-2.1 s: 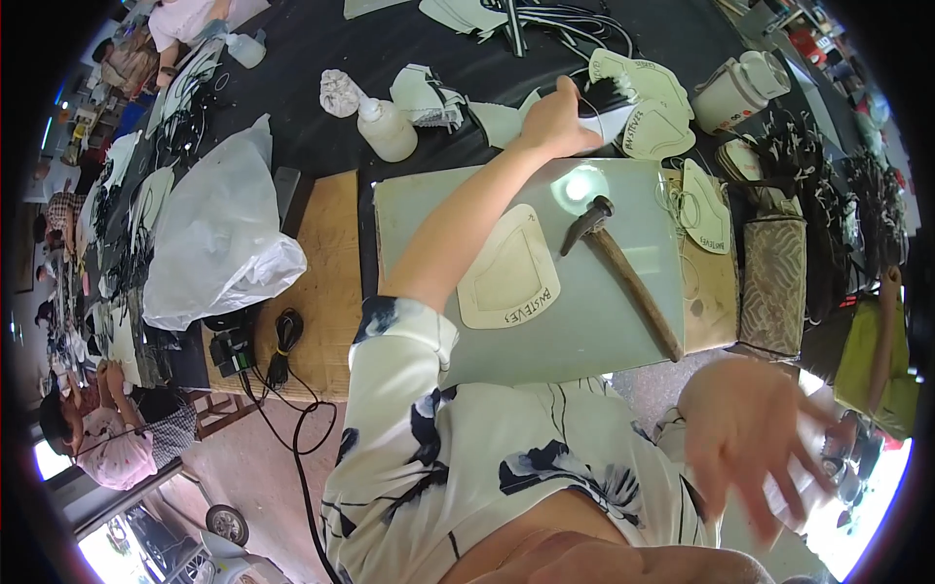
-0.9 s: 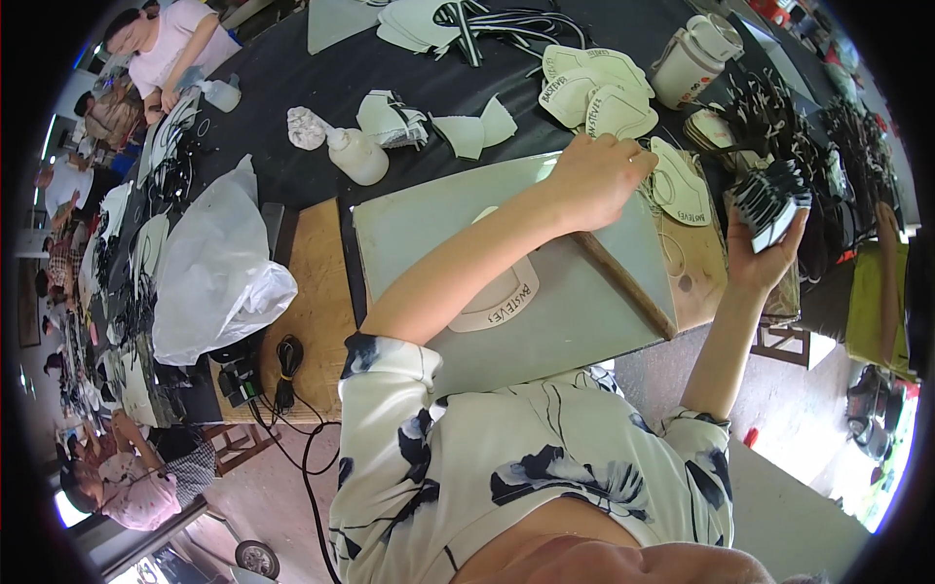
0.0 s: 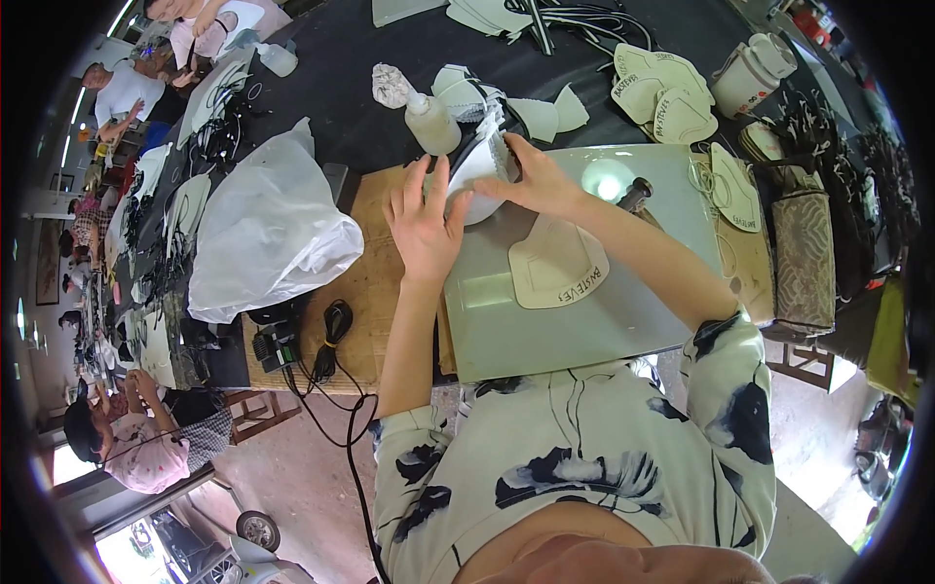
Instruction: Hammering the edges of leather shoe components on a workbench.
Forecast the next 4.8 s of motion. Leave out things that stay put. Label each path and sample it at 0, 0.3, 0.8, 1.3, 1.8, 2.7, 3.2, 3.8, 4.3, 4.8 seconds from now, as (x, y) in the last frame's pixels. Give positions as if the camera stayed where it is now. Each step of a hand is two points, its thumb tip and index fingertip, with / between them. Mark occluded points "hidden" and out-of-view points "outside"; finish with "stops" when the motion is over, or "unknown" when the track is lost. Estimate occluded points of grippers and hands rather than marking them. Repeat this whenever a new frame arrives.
stack of white shoe pieces with black trim: (481, 164) (486, 166) (484, 183) stops
white shoe piece with black trim: hidden (440, 187) (468, 210) (553, 240) (559, 259) (560, 263) (560, 265) (559, 266) (573, 269) (580, 279)
cream template with black lettering: (558, 260) (558, 260) (558, 260) (558, 260) (569, 257) (572, 257) (567, 260) (563, 260) (575, 275) (578, 280)
left hand: (471, 195)/(446, 164) (435, 200)/(439, 198) (466, 224)/(464, 221) (552, 252)/(537, 221) (558, 268)/(541, 230) (553, 270)/(538, 238) (537, 268)/(519, 234) (538, 272)/(522, 240) (573, 359)/(586, 291) (579, 333)/(580, 283)
right hand: (476, 191)/(502, 141) (489, 200)/(502, 125) (498, 216)/(522, 141) (647, 239)/(656, 211) (611, 304)/(599, 278) (610, 313)/(599, 280) (604, 311)/(589, 277) (605, 310)/(591, 278) (667, 276)/(665, 242) (625, 318)/(613, 288)

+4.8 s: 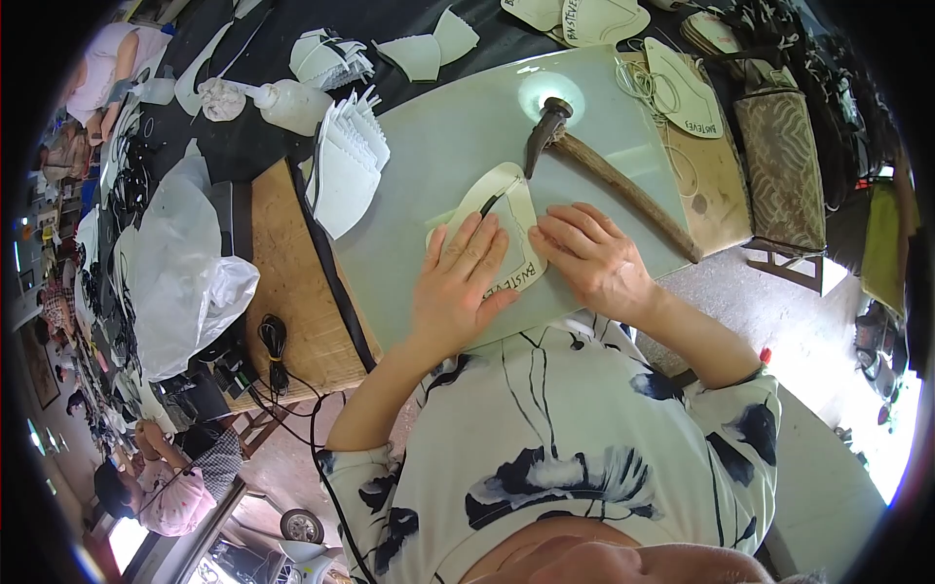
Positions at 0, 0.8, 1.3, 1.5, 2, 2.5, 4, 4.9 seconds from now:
white shoe piece with black trim: (500, 229) (488, 258) (488, 269) (488, 271) (505, 252) (519, 259) stops
cream template with black lettering: (494, 235) (492, 247) (493, 255) (492, 256) (501, 254) (512, 259) stops
hammer with wooden handle: (608, 174) (608, 174) (608, 174) (608, 174) (608, 174) (608, 174) (606, 222) (605, 223)
left hand: (512, 290)/(500, 235) (488, 223)/(495, 189) (495, 252)/(501, 216) (498, 257)/(512, 215) (512, 330)/(512, 275) (503, 236)/(499, 231) (505, 259)/(510, 234) (498, 270)/(508, 244)
right hand: (563, 264)/(538, 234) (562, 261)/(537, 234) (558, 263)/(531, 234) (556, 262)/(530, 233) (547, 260)/(520, 232) (553, 254)/(528, 230) (570, 228)/(594, 220) (566, 232)/(595, 223)

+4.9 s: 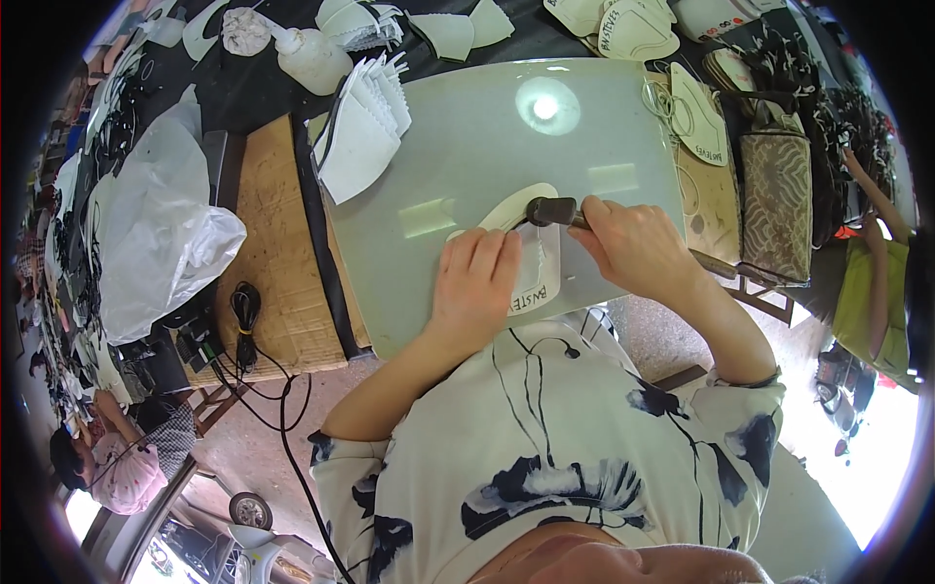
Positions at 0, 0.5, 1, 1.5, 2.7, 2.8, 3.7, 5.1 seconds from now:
white shoe piece with black trim: (526, 258) (529, 258) (525, 260) (525, 260) (527, 259) (527, 260) (520, 273) (514, 281)
hammer with wooden handle: (614, 229) (614, 230) (603, 248) (599, 250) (605, 240) (601, 246) (591, 265) (594, 262)
left hand: (500, 262)/(515, 236) (505, 265)/(517, 237) (503, 262)/(509, 238) (501, 274)/(508, 243) (496, 274)/(509, 248) (496, 274)/(508, 248) (490, 278)/(498, 262) (487, 289)/(483, 271)
right hand: (574, 232)/(603, 227) (576, 232)/(604, 224) (567, 249)/(596, 249) (562, 254)/(589, 248) (562, 249)/(589, 243) (561, 250)/(588, 244) (550, 265)/(580, 253) (554, 275)/(573, 259)

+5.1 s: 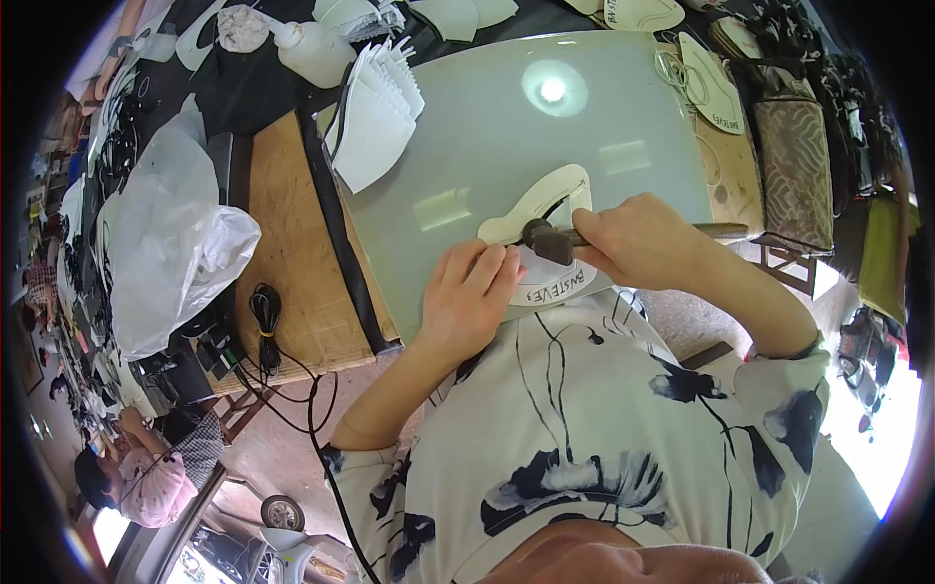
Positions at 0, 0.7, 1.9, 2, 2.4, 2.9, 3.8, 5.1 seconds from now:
cream template with black lettering: (544, 241) (541, 241) (537, 248) (536, 250) (538, 250) (544, 241) (536, 251) (522, 251)
hammer with wooden handle: (621, 238) (619, 221) (576, 245) (575, 246) (576, 244) (596, 293) (614, 238) (612, 248)
left hand: (514, 271)/(509, 253) (503, 274)/(506, 252) (510, 258)/(491, 228) (508, 261)/(491, 230) (509, 259)/(497, 230) (507, 258)/(485, 239) (495, 288)/(501, 261) (498, 283)/(492, 265)
right hand: (582, 253)/(601, 235) (573, 245)/(600, 225) (552, 261)/(549, 233) (551, 260)/(552, 237) (554, 258)/(557, 236) (566, 314)/(557, 288) (574, 260)/(597, 238) (568, 253)/(596, 234)

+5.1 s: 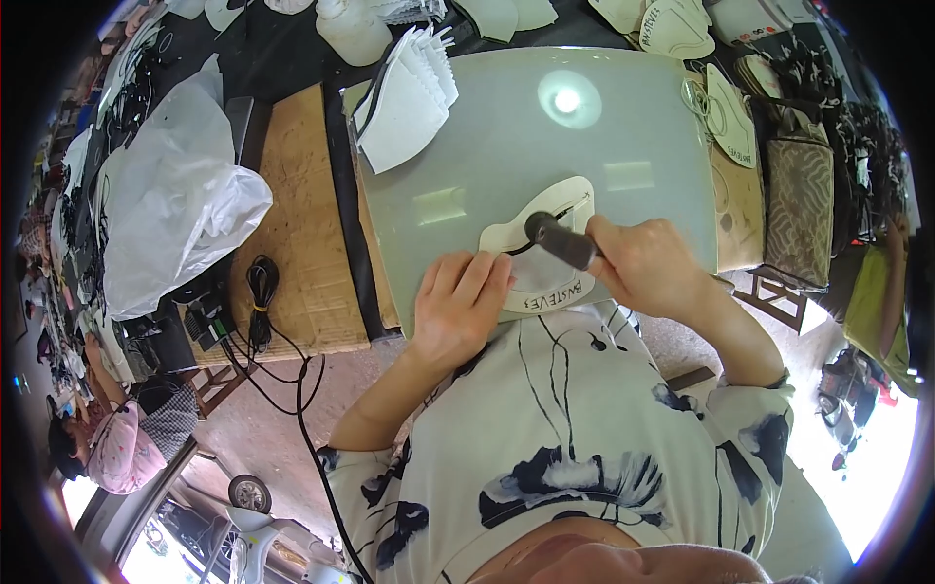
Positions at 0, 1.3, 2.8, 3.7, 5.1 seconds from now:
white shoe piece with black trim: (542, 264) (536, 251) (523, 249) (307, 230) (307, 230)
cream template with black lettering: (544, 251) (544, 251) (528, 255) (489, 197) (489, 197)
hammer with wooden handle: (621, 260) (589, 273) (613, 215) (612, 162) (535, 101)
left hand: (504, 283)/(502, 263) (428, 254)/(425, 240) (473, 222)/(467, 203) (389, 169)/(364, 146) (251, 191)/(247, 159)
right hand: (578, 261)/(607, 245) (553, 277)/(578, 263) (602, 157)/(595, 191) (561, 134)/(589, 138) (466, 72)/(489, 70)

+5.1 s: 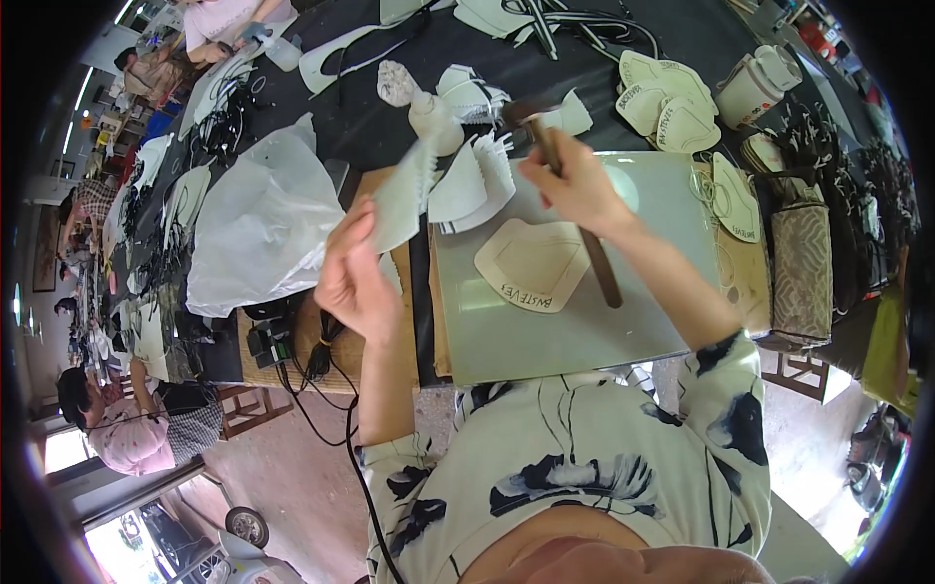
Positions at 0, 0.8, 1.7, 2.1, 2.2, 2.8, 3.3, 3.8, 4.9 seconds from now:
white shoe piece with black trim: (400, 200) (487, 201) (547, 270) (569, 288) (569, 286) (566, 287) stops
cream template with black lettering: (533, 264) (533, 264) (577, 291) (575, 290) (575, 289) (572, 288) (575, 286) (565, 287) (562, 286)
hammer with wooden handle: (571, 197) (553, 189) (641, 269) (629, 252) (628, 251) (628, 251) (637, 256) (616, 264) (626, 270)
left hand: (362, 234)/(362, 210) (456, 226)/(443, 217) (532, 279)/(528, 275) (553, 290)/(545, 262) (554, 289)/(546, 259) (554, 288)/(543, 260) (553, 286)/(542, 262) (535, 288)/(523, 258) (568, 374)/(580, 316)
right hand: (522, 172)/(539, 171) (506, 151)/(522, 147) (608, 240)/(613, 245) (591, 230)/(597, 236) (590, 229)/(596, 234) (589, 229)/(594, 234) (600, 237)/(611, 240) (586, 266)/(601, 242) (591, 264)/(609, 246)

